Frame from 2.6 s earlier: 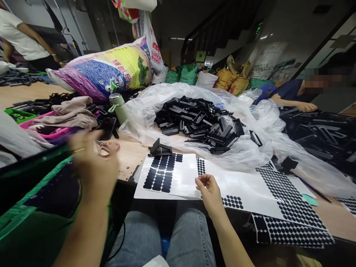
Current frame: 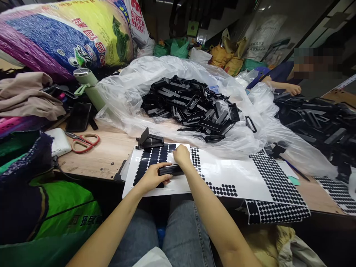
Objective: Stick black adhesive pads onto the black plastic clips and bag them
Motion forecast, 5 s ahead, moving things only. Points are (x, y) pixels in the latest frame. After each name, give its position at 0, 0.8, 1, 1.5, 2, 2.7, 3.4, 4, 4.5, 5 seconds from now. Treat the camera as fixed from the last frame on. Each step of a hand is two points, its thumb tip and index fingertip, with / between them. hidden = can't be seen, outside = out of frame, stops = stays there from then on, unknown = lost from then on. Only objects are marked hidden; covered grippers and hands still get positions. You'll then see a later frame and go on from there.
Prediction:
left hand: (173, 175)/(172, 164) (174, 175)/(173, 164) (172, 175)/(172, 163) (172, 180)/(172, 166) (173, 182)/(173, 168) (163, 180)/(160, 165) unknown
right hand: (174, 151)/(177, 149) (174, 149)/(173, 149) (186, 152)/(186, 156) (191, 169)/(192, 173) (192, 171)/(192, 175) (207, 175)/(214, 166) (207, 195)/(210, 186) (204, 192)/(205, 182) (232, 194)/(232, 189) (217, 180)/(217, 178)

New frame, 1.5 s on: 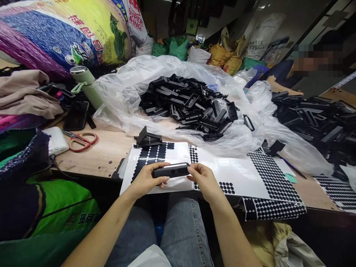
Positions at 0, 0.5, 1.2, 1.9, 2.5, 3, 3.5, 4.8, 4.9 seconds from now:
black plastic clip: (171, 171) (172, 173) (162, 171) hidden hidden hidden hidden hidden hidden
left hand: (170, 177)/(170, 164) (170, 180)/(171, 166) (160, 178)/(158, 163) unknown
right hand: (188, 166)/(190, 171) (189, 169)/(190, 173) (204, 173)/(211, 163) (203, 191)/(206, 183) (201, 189)/(202, 179) (229, 191)/(229, 186) (214, 177)/(214, 176) (204, 171)/(204, 173) (203, 172)/(204, 175)

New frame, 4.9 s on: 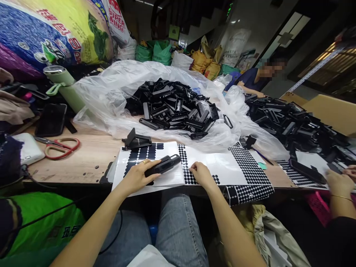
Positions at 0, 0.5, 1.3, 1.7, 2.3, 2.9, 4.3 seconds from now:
black plastic clip: (163, 165) (157, 166) (161, 165) (158, 167) (149, 169) stops
left hand: (158, 174)/(160, 160) (160, 171)/(162, 160) (160, 172)/(161, 160) (155, 174)/(157, 162) (147, 176)/(149, 164) stops
right hand: (191, 168)/(192, 170) (163, 164)/(163, 168) (184, 153)/(186, 152) (167, 147)/(168, 148) (161, 148)/(161, 149) (157, 166)/(161, 169) (157, 167)/(161, 166)

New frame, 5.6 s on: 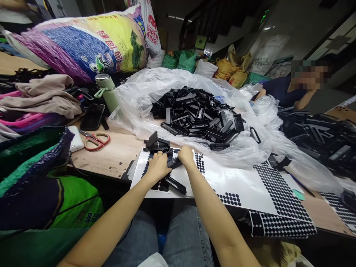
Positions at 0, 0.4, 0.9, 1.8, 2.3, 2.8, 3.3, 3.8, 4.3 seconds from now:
black plastic clip: (173, 162) (176, 151) (179, 175) (180, 179) (181, 178) (180, 176) (177, 179) (159, 144) (161, 158)
black plastic clip: (175, 184) (175, 184) (175, 184) (175, 184) (175, 184) (175, 184) (175, 184) (168, 183) (187, 170)
left hand: (171, 169)/(168, 162) (173, 160)/(174, 149) (175, 182)/(182, 167) (177, 187)/(183, 172) (178, 187)/(182, 172) (179, 183)/(180, 170) (179, 185)/(182, 173) (156, 159)/(162, 154) (158, 155)/(158, 158)
right hand: (181, 152)/(179, 151) (193, 143)/(192, 146) (196, 172)/(197, 177) (198, 178)/(198, 183) (207, 163)/(206, 163) (199, 166)/(198, 170) (186, 177)/(186, 182) (173, 196)/(172, 187) (192, 180)/(190, 183)

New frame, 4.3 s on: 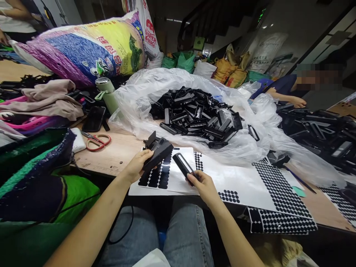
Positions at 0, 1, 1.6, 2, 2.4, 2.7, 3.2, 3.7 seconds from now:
black plastic clip: (158, 156) (151, 169) (157, 176) (158, 176) (162, 175) (169, 173) (177, 178) (174, 180)
black plastic clip: (185, 168) (172, 179) hidden hidden hidden (175, 181) (177, 184) hidden
left hand: (155, 153)/(155, 157) (151, 162)/(153, 165) (162, 167)/(161, 170) (163, 168)/(162, 172) (165, 168)/(163, 172) (166, 167)/(167, 170) (174, 171)/(174, 175) (176, 172)/(175, 177)
right hand: (188, 177)/(187, 180) (165, 156)/(165, 160) (162, 174)/(163, 181) (164, 176)/(164, 181) (167, 175)/(168, 176) (209, 177)/(208, 180) (205, 181)/(204, 186) (186, 176)/(184, 181)

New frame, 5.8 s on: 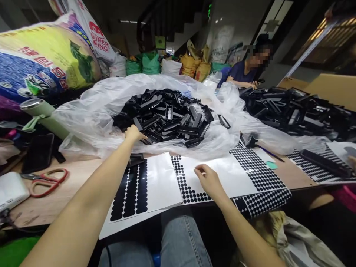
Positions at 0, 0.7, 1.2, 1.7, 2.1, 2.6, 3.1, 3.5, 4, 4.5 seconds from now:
black plastic clip: hidden (155, 189) (153, 192) (145, 195) (145, 195) (140, 198) (145, 202) (146, 203) (144, 203) hidden
left hand: (150, 133)/(141, 129) (157, 194)/(152, 183) (157, 195)/(153, 185) (146, 199)/(143, 188) (146, 199)/(144, 189) (146, 204)/(145, 189) (153, 209)/(149, 193) (154, 210)/(151, 194) (150, 208)/(147, 194) outside
right hand: (196, 169)/(194, 171) (167, 180)/(167, 183) (164, 187)/(163, 191) (147, 161)/(147, 159) (146, 162)/(146, 162) (147, 195)/(149, 198) (153, 200)/(154, 204) (154, 199)/(154, 205) (152, 199)/(156, 198) (152, 202)/(159, 197)

